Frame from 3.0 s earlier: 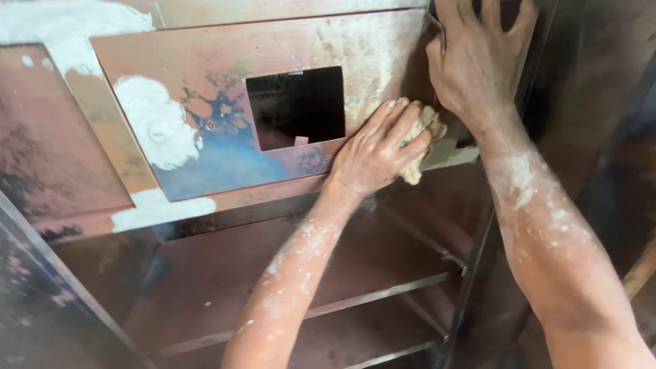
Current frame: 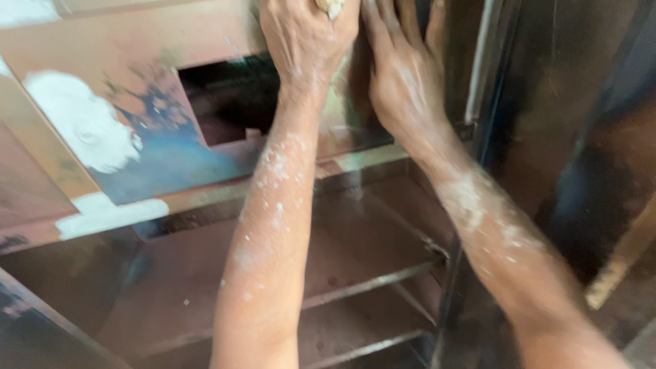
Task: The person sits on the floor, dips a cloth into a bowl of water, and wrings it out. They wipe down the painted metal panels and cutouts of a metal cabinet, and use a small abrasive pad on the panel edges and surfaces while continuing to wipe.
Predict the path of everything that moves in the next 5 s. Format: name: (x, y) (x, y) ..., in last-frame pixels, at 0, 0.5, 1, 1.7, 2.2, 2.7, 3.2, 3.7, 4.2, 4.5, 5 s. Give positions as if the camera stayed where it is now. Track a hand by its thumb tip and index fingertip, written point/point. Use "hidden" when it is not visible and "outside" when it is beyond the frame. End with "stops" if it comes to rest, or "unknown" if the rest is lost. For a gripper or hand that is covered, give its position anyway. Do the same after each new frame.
crumpled beige cloth: (330, 6) outside outside outside (442, 38) (447, 146) (403, 178) (424, 175) (471, 148) (401, 176) (324, 134)
dark gray abrasive pad: hidden hidden hidden hidden hidden (424, 246) (425, 268) (454, 224) (447, 254) (474, 245) (387, 166)
left hand: outside outside outside outside (418, 74)/(435, 31) (426, 156)/(444, 145) (375, 183)/(404, 177) (408, 176)/(428, 170) (454, 149)/(478, 132) (391, 182)/(415, 172) (316, 133)/(323, 112)
right hand: (400, 36)/outside outside outside (386, 1)/outside (398, 201)/(414, 158) (417, 255)/(443, 233) (407, 290)/(430, 268) (421, 243)/(467, 220) (416, 262)/(470, 251) (435, 254)/(486, 242) (373, 186)/(398, 145)

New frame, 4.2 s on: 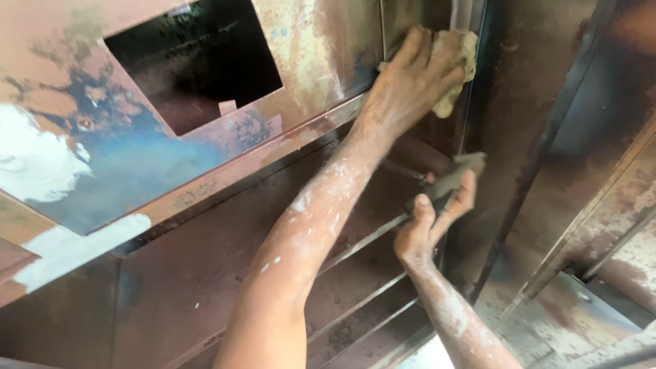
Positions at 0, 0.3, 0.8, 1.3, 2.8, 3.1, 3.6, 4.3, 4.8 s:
crumpled beige cloth: (453, 70) (389, 116) (308, 87) (360, 68) (346, 69) (347, 71) (346, 74) (348, 82) (347, 76)
dark gray abrasive pad: (448, 182) (475, 167) (370, 109) (399, 91) (407, 88) (339, 146) (410, 83) (421, 75) (370, 105)
left hand: (435, 75)/(459, 50) (379, 125)/(402, 108) (298, 88)/(303, 60) (336, 70)/(352, 54) (325, 80)/(341, 65) (325, 80)/(338, 64) (325, 78)/(344, 60) (329, 86)/(346, 73) (327, 83)/(344, 68)
right hand: (421, 198)/(469, 174) (438, 186)/(487, 161) (359, 134)/(378, 84) (380, 127)/(393, 77) (393, 114)/(428, 57) (365, 134)/(375, 82) (357, 121)/(375, 82) (376, 118)/(389, 70) (367, 119)/(403, 70)

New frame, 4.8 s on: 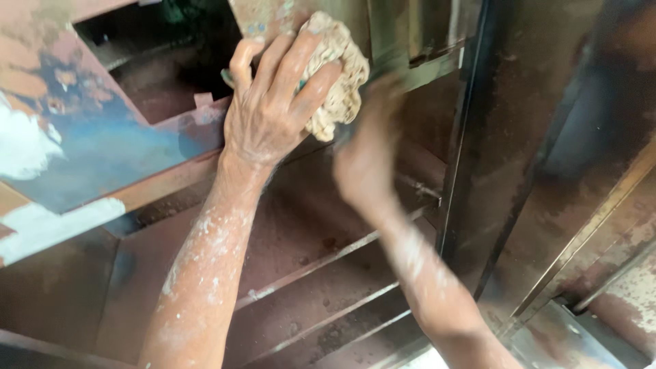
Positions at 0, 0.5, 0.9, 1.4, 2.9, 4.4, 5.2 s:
crumpled beige cloth: (334, 77) (324, 84) (311, 76) (317, 78) (316, 79) (323, 83) (330, 82)
dark gray abrasive pad: (367, 108) (340, 137) (311, 147) (397, 63) (363, 118) (365, 115) (425, 90)
left hand: (315, 83)/(330, 68) (336, 111)/(321, 71) (334, 107)/(297, 60) (332, 95)/(310, 56) (328, 96)/(312, 57) (325, 97)/(315, 64) (322, 92)/(320, 60)
right hand: (363, 122)/(401, 75) (351, 113)/(365, 107) (333, 119)/(318, 120) (350, 89)/(397, 55) (329, 121)/(372, 67) (388, 137)/(364, 88) (400, 119)/(423, 69)

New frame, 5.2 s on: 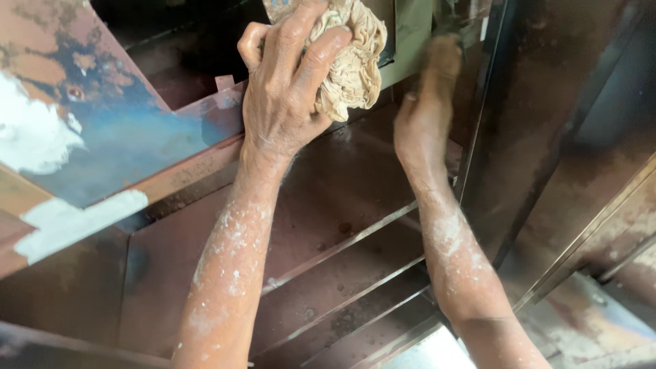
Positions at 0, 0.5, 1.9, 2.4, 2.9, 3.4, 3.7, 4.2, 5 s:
crumpled beige cloth: (348, 59) (356, 48) (339, 52) (335, 85) (306, 94) (271, 123) (316, 100) (462, 32) (334, 138)
dark gray abrasive pad: (439, 67) (404, 86) (418, 42) (428, 28) (341, 116) (395, 71) (421, 85) (476, 184) (413, 85)
left hand: (338, 70)/(339, 35) (351, 46)/(339, 1) (336, 62)/(329, 27) (331, 92)/(322, 59) (304, 115)/(280, 89) (283, 129)/(250, 113) (335, 108)/(304, 95) (447, 50)/(460, 23) (323, 140)/(329, 132)
right hand: (411, 98)/(436, 44) (409, 115)/(408, 53) (403, 99)/(398, 50) (401, 91)/(397, 45) (362, 108)/(349, 70) (384, 112)/(367, 69) (409, 115)/(420, 96) (486, 178)/(491, 172) (402, 112)/(421, 75)

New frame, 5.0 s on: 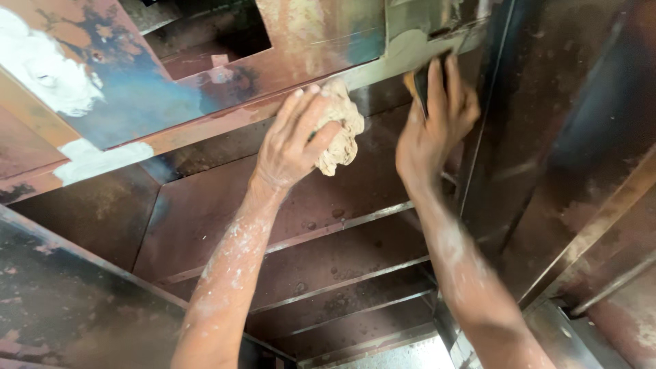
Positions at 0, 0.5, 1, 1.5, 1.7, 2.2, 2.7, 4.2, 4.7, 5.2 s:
crumpled beige cloth: (336, 125) (323, 56) (305, 53) (307, 62) (326, 79) (331, 111) (330, 110) (310, 102) (305, 102) (302, 105)
dark gray abrasive pad: (428, 84) (398, 84) (387, 89) (387, 92) (409, 53) (415, 55) (381, 83) (359, 101) (396, 76) (416, 70)
left hand: (327, 125)/(331, 118) (331, 69)/(311, 45) (323, 63)/(291, 43) (325, 79)/(296, 55) (341, 91)/(314, 72) (339, 115)/(321, 102) (341, 117)/(317, 101) (329, 113)/(293, 96) (323, 113)/(287, 93) (320, 118)/(287, 93)
right hand: (416, 109)/(436, 74) (365, 116)/(386, 72) (371, 116)/(384, 65) (385, 113)/(402, 53) (397, 97)/(420, 35) (397, 100)/(421, 34) (375, 104)/(384, 46) (360, 129)/(359, 81) (410, 104)/(426, 58) (408, 87)/(440, 48)

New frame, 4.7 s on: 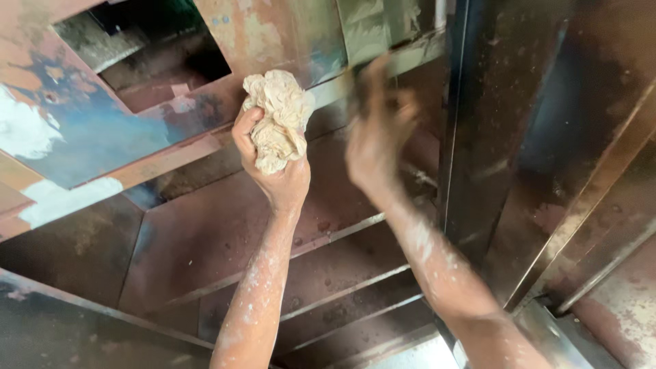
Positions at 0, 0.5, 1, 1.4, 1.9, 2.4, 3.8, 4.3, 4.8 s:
crumpled beige cloth: (278, 118) (275, 121) (268, 132) (268, 136) (271, 139) (265, 136) (327, 132) (400, 121) (299, 216)
dark gray abrasive pad: (369, 84) (387, 77) (394, 78) (314, 124) (407, 76) (313, 127) (434, 170) (450, 130) (339, 106)
left hand: (297, 127)/(258, 111) (294, 132)/(258, 110) (289, 141)/(253, 120) (285, 146)/(244, 129) (295, 141)/(260, 127) (284, 141)/(242, 137) (326, 131)/(319, 125) (387, 132)/(384, 120) (304, 206)/(290, 193)
right hand: (385, 110)/(395, 64) (382, 94)/(408, 54) (357, 103)/(385, 59) (331, 141)/(336, 88) (360, 118)/(384, 57) (355, 142)/(326, 96) (410, 178)/(450, 150) (421, 140)/(466, 106) (346, 123)/(353, 88)

